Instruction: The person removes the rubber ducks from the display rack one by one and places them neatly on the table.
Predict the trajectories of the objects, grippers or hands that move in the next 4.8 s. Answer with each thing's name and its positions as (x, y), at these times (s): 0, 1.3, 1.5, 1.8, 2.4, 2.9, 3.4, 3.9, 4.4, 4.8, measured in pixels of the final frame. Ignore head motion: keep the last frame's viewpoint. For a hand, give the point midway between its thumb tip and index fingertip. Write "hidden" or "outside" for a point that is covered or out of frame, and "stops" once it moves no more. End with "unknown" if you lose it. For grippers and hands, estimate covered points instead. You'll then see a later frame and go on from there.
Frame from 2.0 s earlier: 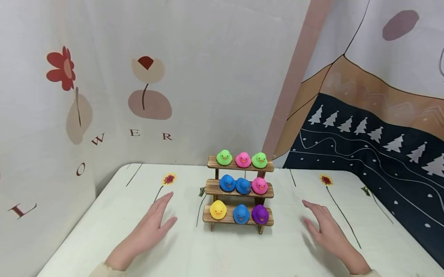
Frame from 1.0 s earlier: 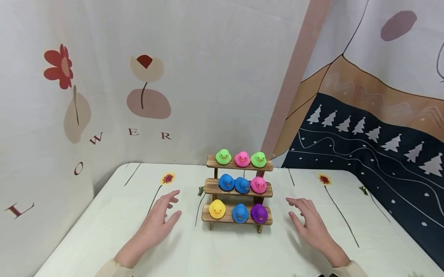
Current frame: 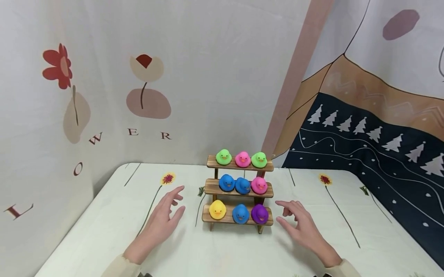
purple rubber duck: (260, 215) (260, 215) (260, 215) (260, 215) (260, 215) (259, 214) (260, 213) (263, 212) (269, 210) (273, 207)
left hand: (177, 198) (192, 185) (194, 182) (197, 179) (202, 174) stops
right hand: (271, 211) (261, 214) (260, 214) (259, 214) (257, 214) (254, 214) (256, 213) (259, 212) (267, 210) (270, 207)

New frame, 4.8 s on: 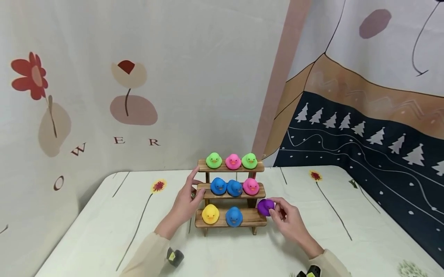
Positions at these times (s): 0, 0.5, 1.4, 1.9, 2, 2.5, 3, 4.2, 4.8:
purple rubber duck: (266, 207) (269, 203) (274, 196) (281, 195) (281, 194) (280, 195) stops
right hand: (264, 207) (265, 204) (271, 197) (278, 194) (278, 194) (277, 193) (277, 197) (256, 204) (243, 211)

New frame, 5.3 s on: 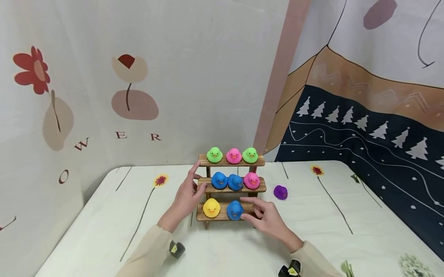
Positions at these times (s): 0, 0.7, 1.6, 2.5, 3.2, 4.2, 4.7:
blue rubber duck: (234, 210) (235, 211) (235, 212) (240, 212) (249, 210) (260, 208) (265, 205)
right hand: (235, 209) (230, 210) (229, 211) (235, 212) (244, 210) (256, 208) (260, 206)

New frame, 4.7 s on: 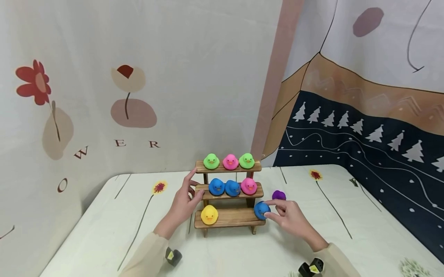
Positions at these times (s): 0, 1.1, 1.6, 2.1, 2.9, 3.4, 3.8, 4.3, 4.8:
blue rubber duck: (262, 210) (277, 197) (286, 193) (293, 194) (293, 196) stops
right hand: (258, 210) (272, 198) (282, 193) (291, 193) (290, 197) (290, 196) (290, 194) (283, 192) (269, 197)

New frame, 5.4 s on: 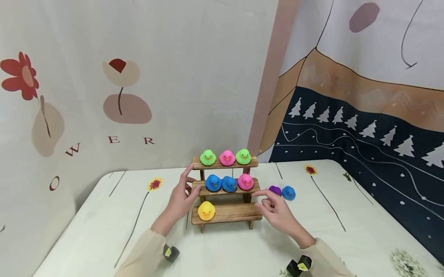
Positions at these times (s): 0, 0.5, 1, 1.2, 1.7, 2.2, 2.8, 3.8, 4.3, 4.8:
right hand: (247, 202) (239, 208) (230, 208) (226, 210) (223, 211) (217, 212) (211, 211) (200, 210) (202, 210) (208, 210)

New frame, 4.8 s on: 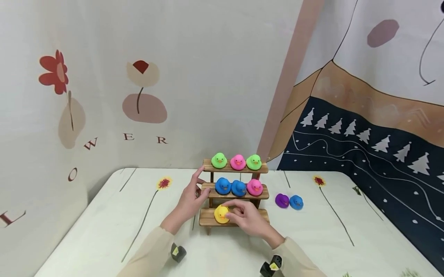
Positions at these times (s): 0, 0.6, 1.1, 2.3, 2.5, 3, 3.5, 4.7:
yellow rubber duck: (222, 214) (233, 215) (242, 216) (259, 215) (260, 214) (265, 213) (270, 208) (292, 196)
right hand: (216, 212) (229, 213) (238, 214) (256, 213) (257, 212) (262, 211) (266, 205) (290, 194)

